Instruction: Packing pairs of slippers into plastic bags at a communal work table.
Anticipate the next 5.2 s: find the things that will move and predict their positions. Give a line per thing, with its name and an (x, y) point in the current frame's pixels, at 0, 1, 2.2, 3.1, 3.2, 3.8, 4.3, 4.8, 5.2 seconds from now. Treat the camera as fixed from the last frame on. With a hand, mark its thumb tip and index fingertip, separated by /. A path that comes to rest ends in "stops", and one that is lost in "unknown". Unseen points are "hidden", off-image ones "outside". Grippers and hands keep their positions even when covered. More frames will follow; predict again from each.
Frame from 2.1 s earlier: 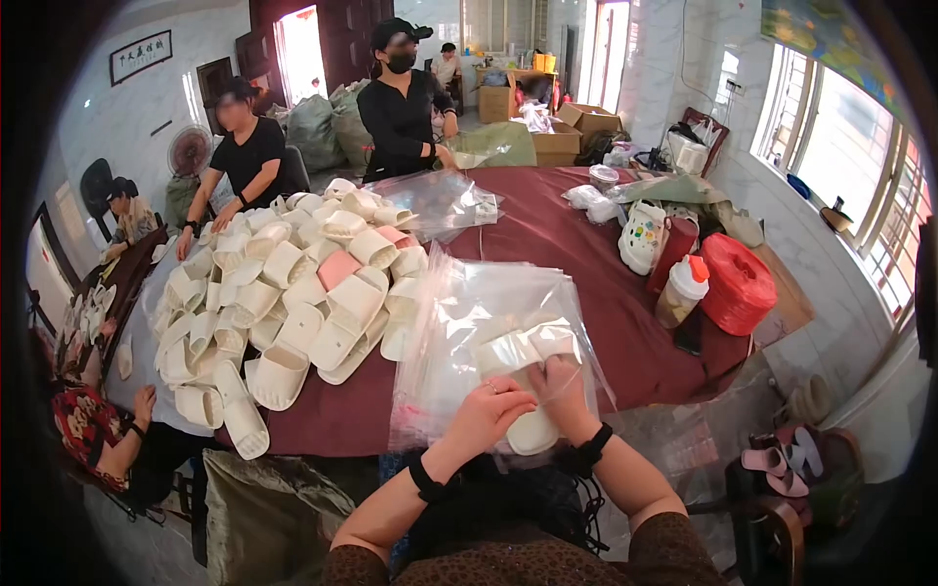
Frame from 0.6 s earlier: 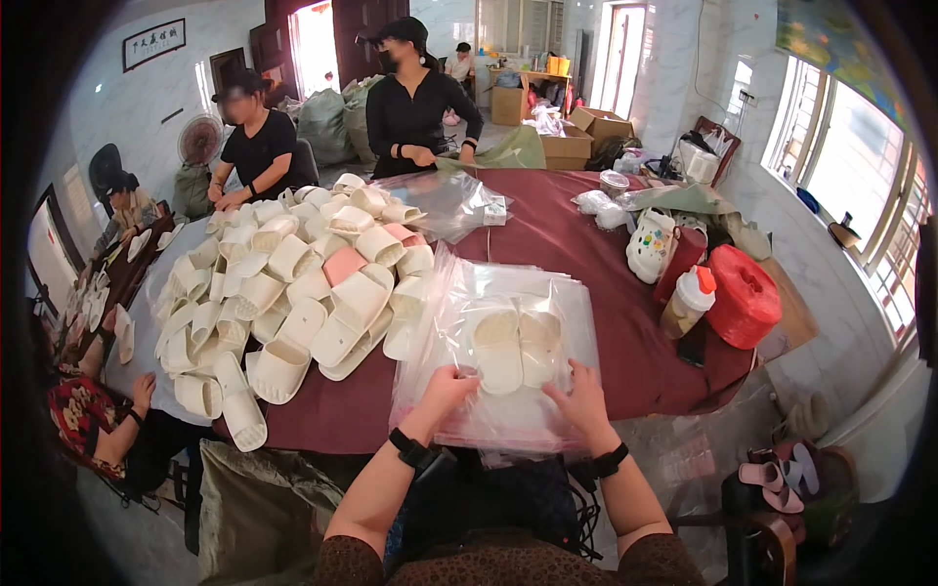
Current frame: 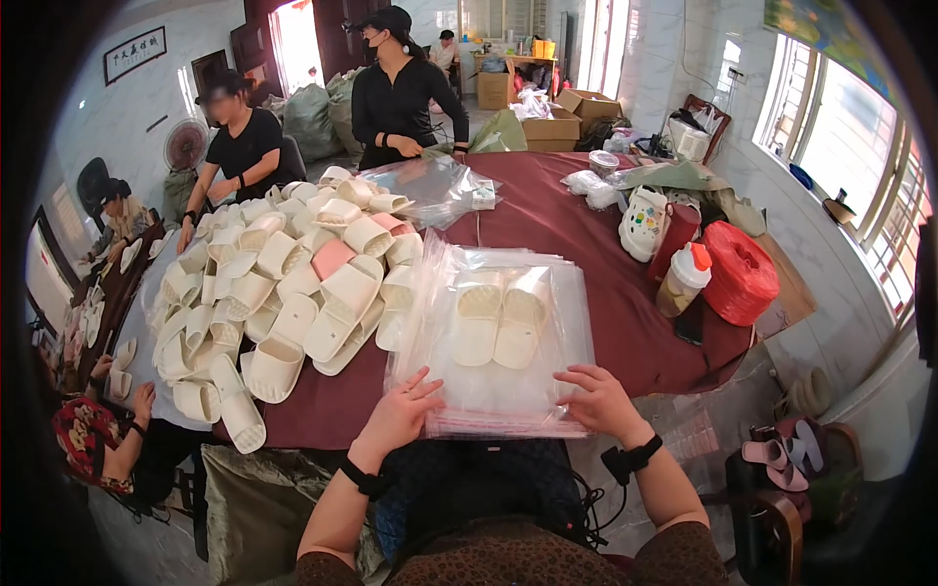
pair of cream slippers: (498, 322) (498, 322) (508, 331) (527, 304) (506, 316) (282, 552) hidden hidden hidden
clear plastic bag: (498, 349) (506, 330) (506, 319) (534, 309) (519, 316) (284, 557) (339, 511) hidden hidden
green woven sack: (276, 513) (276, 513) (276, 513) (276, 513) (276, 513) (276, 513) (276, 513) (263, 519) (252, 508)
left hand: (422, 412)/(442, 402) (454, 360)/(448, 341) (487, 351)/(475, 339) (505, 384)/(501, 348) (495, 391)/(486, 352) (268, 568)/(267, 561) (342, 507)/(313, 499) (352, 501)/(359, 497) (170, 487)/(175, 472)
right hand: (572, 407)/(563, 400) (566, 350)/(573, 353) (525, 365)/(543, 343) (530, 373)/(547, 332) (523, 377)/(538, 339) (518, 396)/(522, 364) stops

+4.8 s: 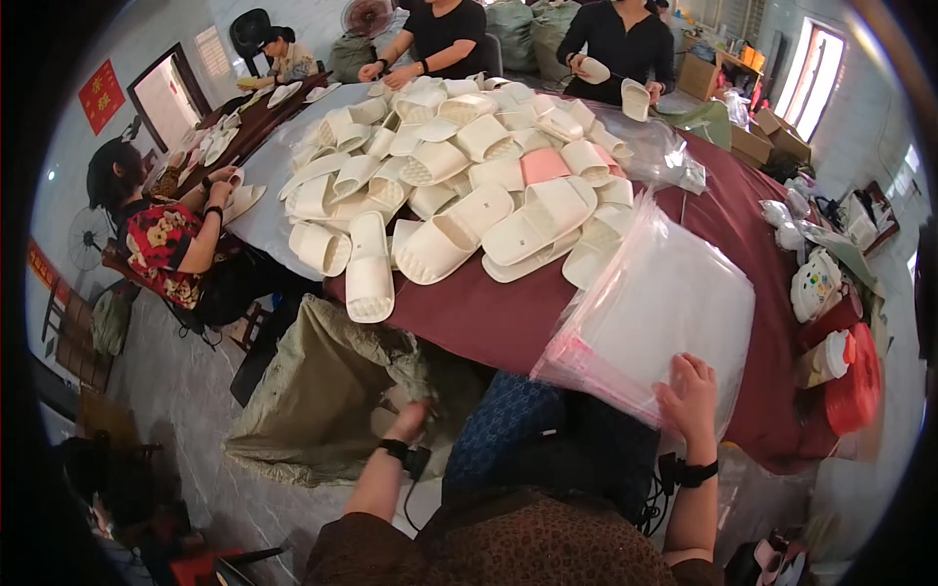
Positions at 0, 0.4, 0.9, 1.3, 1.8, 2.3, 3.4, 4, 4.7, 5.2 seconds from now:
stack of clear plastic bags: (655, 315) (655, 315) (655, 315) (681, 323) (678, 326) (682, 331) (692, 328) (692, 325) (666, 309) (667, 316)
green woven sack: (337, 396) (350, 394) (339, 403) (364, 390) stops
cream slipper: (596, 246) (596, 246) (596, 246) (596, 246) (596, 246) (596, 246) (596, 246) (596, 246) (664, 163) (760, 282)
cream slipper: hidden hidden hidden hidden hidden hidden (614, 198) (614, 198) (642, 166) (716, 250)
left hand: (428, 407)/(437, 406) (253, 337)/(268, 322) (447, 418)/(442, 412) (591, 367)/(607, 333) (600, 372)/(611, 340) (600, 375)/(609, 340) (626, 344)/(615, 311) (614, 343)/(606, 306) (618, 346)/(597, 302) (570, 298)/(563, 299)
right hand: (658, 389)/(676, 360) (664, 388)/(682, 360) (654, 383)/(672, 354) (663, 391)/(680, 355) (844, 538)/(877, 487) unknown

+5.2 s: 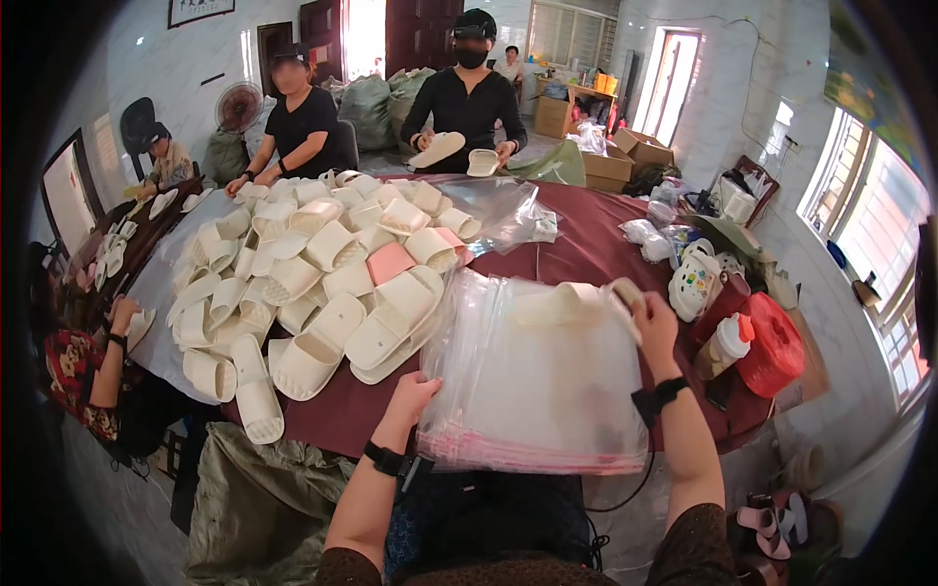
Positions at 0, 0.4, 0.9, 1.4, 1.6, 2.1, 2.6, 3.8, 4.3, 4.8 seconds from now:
stack of clear plastic bags: (535, 374) (529, 380) (545, 386) (520, 387) (498, 384) (495, 386) (508, 391) (480, 394) (521, 377) (535, 376)
cream slipper: (627, 308) (566, 370) (568, 378) (552, 386) (522, 376) (512, 383) (523, 395) (503, 397) (521, 388) (556, 374)
cream slipper: (558, 305) (558, 305) (551, 319) (527, 319) (499, 312) (504, 310) (510, 320) (473, 320) (499, 303) (520, 302)
left hand: (442, 379)/(438, 380) (436, 378)/(422, 369) (496, 391)/(489, 381) (431, 399)/(434, 389) (413, 400)/(401, 386) (428, 398)/(420, 396) (439, 405)/(453, 395) (412, 423)/(410, 413) (436, 421)/(436, 410) (469, 401)/(453, 378)
right hand: (637, 302)/(639, 300) (605, 387)/(624, 352) (612, 389)/(634, 389) (579, 390)/(584, 371) (555, 382)/(579, 357) (534, 380)/(555, 365) (560, 378)/(579, 369) (521, 374)/(524, 358) (566, 364)/(558, 348) (586, 367)/(613, 351)

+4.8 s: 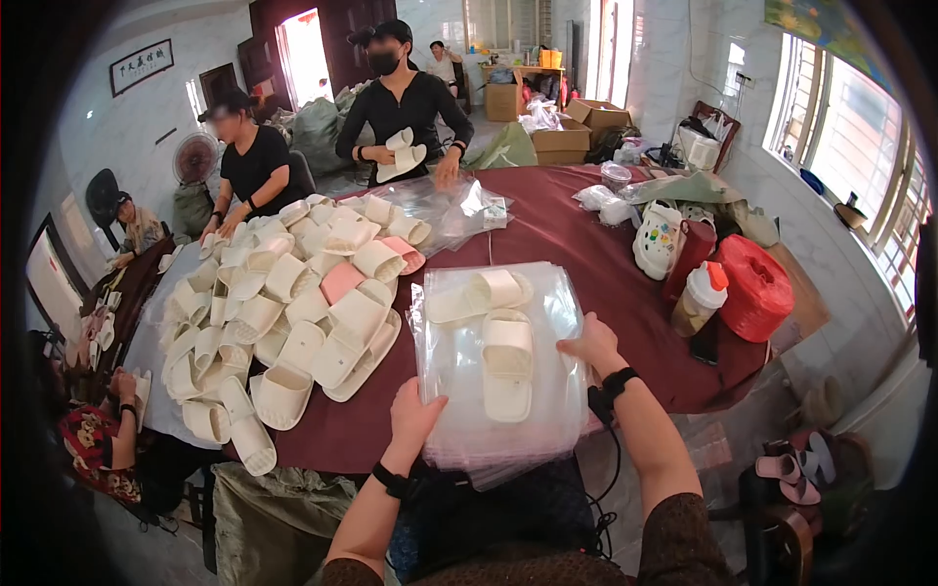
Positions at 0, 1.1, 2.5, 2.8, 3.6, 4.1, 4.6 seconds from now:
cream slipper: (507, 363) (512, 333) (471, 347) (471, 347) (471, 347) (497, 363) (511, 342)
cream slipper: (478, 296) (484, 296) (480, 328) (462, 294) (480, 306) (480, 371) (490, 365)
left hand: (443, 401)/(426, 382) (515, 454)/(492, 410) (516, 454)/(493, 409) (514, 454)/(492, 409) (516, 453)/(492, 408) (519, 455)/(497, 420) (512, 453)/(499, 408)
right hand: (558, 348)/(586, 326) (564, 313)/(569, 313) (510, 314)/(512, 313) (496, 304)/(497, 298) (516, 304)/(511, 301) (523, 378)/(526, 358) (501, 343)/(518, 353)

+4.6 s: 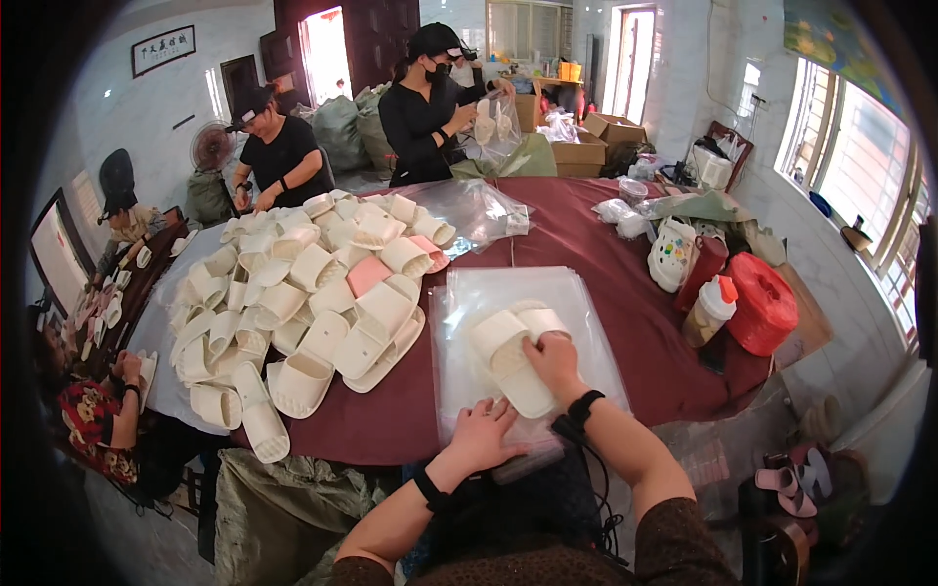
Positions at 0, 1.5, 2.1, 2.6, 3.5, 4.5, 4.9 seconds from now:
cream slipper: (545, 334) (580, 398) (580, 401) (579, 382) (548, 331) (542, 341) (542, 341)
cream slipper: (510, 362) (545, 442) (547, 443) (542, 421) (502, 337) (495, 351) (495, 351)
left hand: (526, 449)/(516, 405) (495, 416)/(504, 399) (510, 399)/(517, 385) (522, 393)/(527, 375) (510, 418)/(529, 406) (462, 435)/(470, 428) (445, 396)/(444, 389)
right hand: (521, 342)/(537, 353) (572, 415)/(576, 414) (556, 416)/(569, 418) (549, 393)/(561, 397) (504, 348)/(524, 328) (599, 408)/(592, 401) (583, 373)/(590, 381)

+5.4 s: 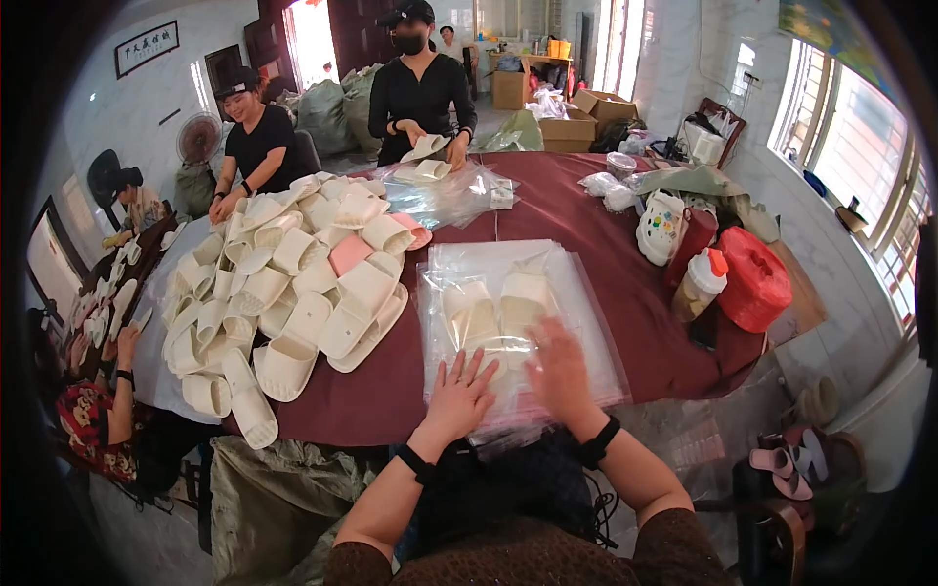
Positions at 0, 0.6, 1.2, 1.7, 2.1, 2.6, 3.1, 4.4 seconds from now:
cream slipper: (523, 312) (523, 312) (528, 320) (546, 303) (511, 307) (295, 512) hidden hidden
cream slipper: (472, 325) (472, 325) (480, 333) (492, 324) (434, 312) (248, 492) hidden hidden
clear plastic bag: (506, 325) (503, 325) (505, 324) (518, 317) (486, 314) (269, 499) (384, 547) hidden
cream slipper: (249, 398) (249, 398) (249, 398) (249, 398) (249, 398) (249, 398) (249, 398) (237, 372)
left hand: (490, 398)/(494, 365) (489, 393)/(486, 361) (482, 367)/(461, 356) (483, 359)/(471, 338) (470, 379)/(465, 354) (265, 544)/(257, 524) (383, 566)/(370, 559) (279, 368)/(283, 333)
right hand: (529, 370)/(534, 341) (545, 337)/(567, 323) (545, 339)/(558, 332) (548, 335)/(559, 335) (517, 370)/(523, 349) (513, 405)/(527, 362) stops

